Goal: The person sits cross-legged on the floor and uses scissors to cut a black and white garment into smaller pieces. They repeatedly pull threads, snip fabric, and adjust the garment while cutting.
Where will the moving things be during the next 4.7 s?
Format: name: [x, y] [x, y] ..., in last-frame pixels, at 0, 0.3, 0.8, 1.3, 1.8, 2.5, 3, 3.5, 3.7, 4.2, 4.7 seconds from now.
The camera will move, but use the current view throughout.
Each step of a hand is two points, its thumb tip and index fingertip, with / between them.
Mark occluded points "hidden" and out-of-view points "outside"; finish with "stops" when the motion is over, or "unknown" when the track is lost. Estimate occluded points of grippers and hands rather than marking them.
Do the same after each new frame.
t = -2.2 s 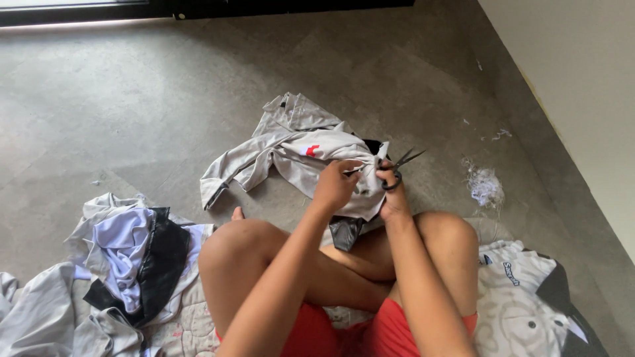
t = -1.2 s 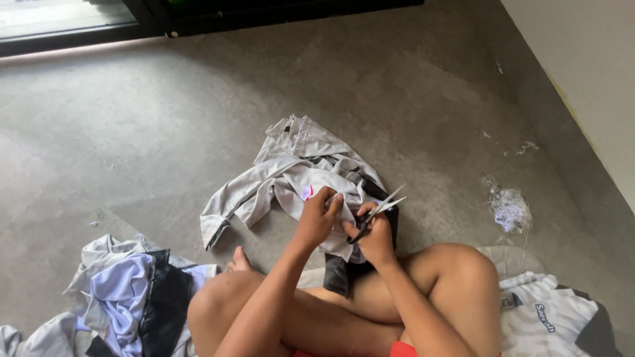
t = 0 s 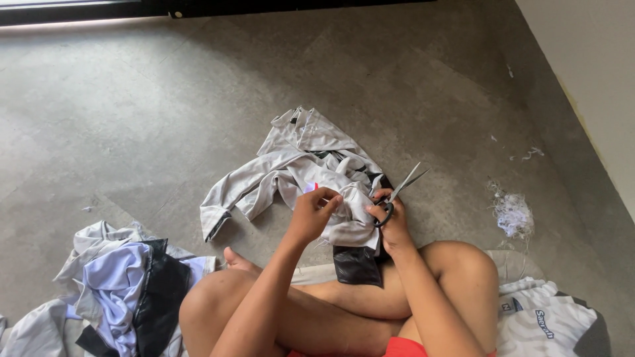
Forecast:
black-handled scissors: [394, 193] [395, 215] [348, 233] [347, 226] [372, 208] [385, 189] [367, 200] [424, 193] [437, 199] [427, 193] [369, 210]
left hand: [341, 198]/[341, 199] [337, 193]/[337, 196] [330, 190]/[333, 194] [326, 185]/[330, 188] [314, 177]/[317, 181] [299, 221]/[298, 215] [329, 211]/[339, 202] [316, 218]/[313, 216] [322, 247]/[313, 236] [302, 224]/[299, 223] [303, 206]/[300, 209]
right hand: [366, 206]/[377, 196] [366, 215]/[370, 206] [335, 239]/[328, 247] [338, 236]/[330, 243] [361, 217]/[352, 223] [359, 190]/[375, 189] [344, 218]/[353, 210] [400, 192]/[411, 189] [414, 188]/[429, 190] [409, 183]/[426, 179] [353, 220]/[362, 201]

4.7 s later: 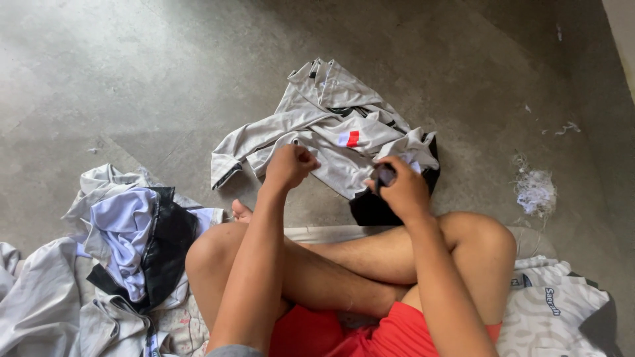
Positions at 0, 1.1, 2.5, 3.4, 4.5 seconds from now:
black-handled scissors: [385, 174] hidden hidden hidden [432, 155]
left hand: [315, 164]/[312, 167] [356, 188]/[358, 188] [440, 127]/[440, 100] [335, 155]/[338, 155] [421, 138]/[422, 145]
right hand: [368, 184]/[379, 164] [384, 174]/[392, 171] [432, 179]/[425, 172] [388, 205]/[381, 199] [431, 163]/[435, 158]

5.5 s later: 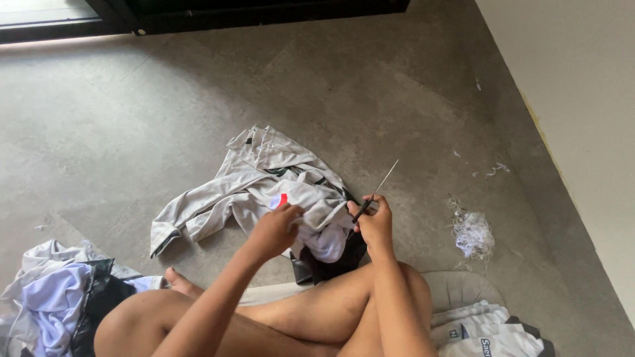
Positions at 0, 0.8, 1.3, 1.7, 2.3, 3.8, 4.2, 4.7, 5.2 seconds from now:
black-handled scissors: [374, 195] [326, 218] [308, 239] [304, 243] [306, 244] [346, 236] [329, 247] [291, 246] [309, 241]
black and white garment with red patch: [283, 200] [259, 205] [257, 207] [253, 206] [256, 206] [258, 206] [251, 209] [247, 208] [252, 204]
left hand: [295, 227]/[302, 214] [257, 238]/[259, 217] [258, 247]/[255, 248] [219, 219]/[222, 211] [259, 245]/[257, 235] [249, 240]/[246, 236] [236, 219]/[246, 209] [227, 207]/[232, 198] [245, 221]/[249, 223]
right hand: [348, 202]/[363, 198] [301, 223]/[319, 216] [284, 244]/[300, 241] [273, 252]/[294, 243] [278, 258]/[296, 247] [316, 222]/[336, 230] [295, 228]/[318, 235] [253, 260]/[275, 253] [269, 243]/[295, 239]

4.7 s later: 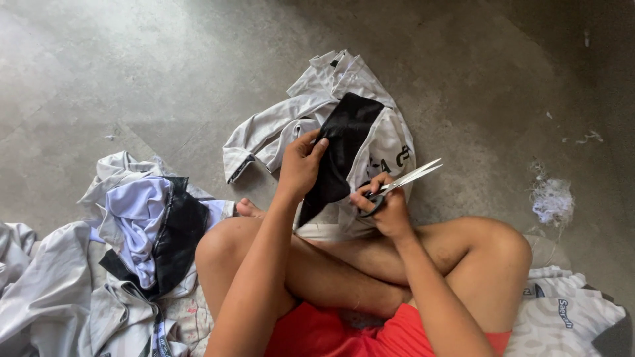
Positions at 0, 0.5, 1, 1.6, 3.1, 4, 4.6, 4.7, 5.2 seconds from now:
black-handled scissors: [391, 186] [409, 184] [434, 178] [338, 224] [403, 168] [415, 170] [418, 174] [400, 187] [465, 168]
black and white garment with red patch: [335, 144] [340, 140] [342, 141] [347, 146] [337, 157] [339, 159] [344, 162] [344, 162] [351, 163]
left hand: [327, 137]/[329, 129] [343, 155]/[343, 159] [333, 153]/[334, 157] [354, 157]/[333, 145] [338, 153]/[333, 156] [310, 140]/[303, 132] [340, 157]/[329, 182] [335, 151]/[323, 175] [272, 151]/[240, 148]
right hand: [347, 197]/[371, 192] [364, 182]/[390, 180] [391, 177]/[413, 178] [315, 250]/[327, 237] [367, 178]/[387, 173] [375, 165]/[395, 173] [398, 174]/[407, 177] [381, 202]/[393, 191] [446, 182]/[460, 175]

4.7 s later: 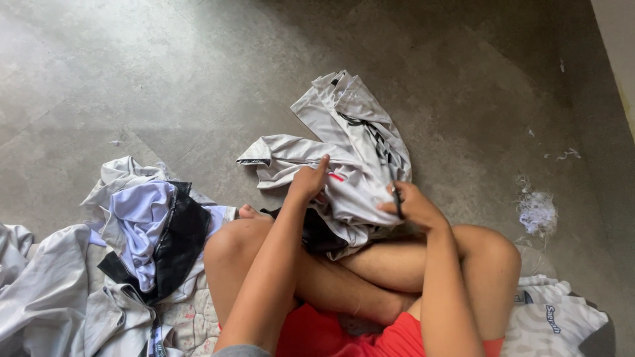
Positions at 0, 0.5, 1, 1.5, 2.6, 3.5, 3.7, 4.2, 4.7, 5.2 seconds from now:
black-handled scissors: [395, 192] [454, 177] [400, 181] [405, 185] [434, 186] [417, 190] [435, 187] [395, 135] [413, 129] [406, 141]
black and white garment with red patch: [342, 169] [348, 170] [358, 168] [362, 175] [372, 179] [376, 178] [381, 181] [381, 172] [370, 165] [367, 173]
left hand: [333, 157]/[321, 181] [272, 158]/[242, 154] [339, 152]/[341, 151] [354, 184]/[349, 158] [377, 165]/[378, 172] [370, 172]/[368, 174] [374, 212]/[363, 215] [374, 213]/[356, 207] [350, 206]/[337, 208] [341, 170]/[333, 171]
right hand: [377, 206]/[388, 195] [437, 190]/[450, 184] [374, 181]/[381, 181] [384, 180]/[401, 180] [407, 179]/[422, 186] [406, 181]/[417, 184] [408, 183]/[422, 187] [390, 150]/[393, 150] [408, 132]/[412, 136] [390, 150]/[403, 147]

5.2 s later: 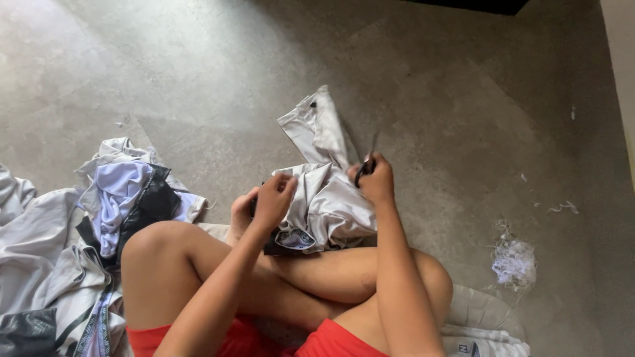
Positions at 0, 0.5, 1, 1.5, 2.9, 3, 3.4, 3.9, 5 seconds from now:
black-handled scissors: [369, 162] [371, 180] [355, 173] [335, 177] [335, 181] [335, 182] [371, 177] [355, 202] [425, 193]
black and white garment with red patch: [325, 186] [319, 188] [319, 191] [315, 190] [318, 192] [318, 192] [321, 193] stops
left hand: [297, 179]/[294, 179] [298, 161]/[301, 166] [306, 170]/[306, 174] [305, 191]/[302, 197] [347, 240]/[339, 220] [349, 242]/[340, 225] [328, 216]/[326, 209] [321, 227]/[319, 223] [273, 144]/[283, 150]
right hand: [352, 168]/[366, 167] [359, 203]/[371, 194] [333, 188]/[350, 183] [332, 195]/[335, 187] [317, 198]/[338, 191] [333, 199]/[340, 191] [354, 182]/[365, 177] [352, 214]/[351, 205] [406, 196]/[413, 206]

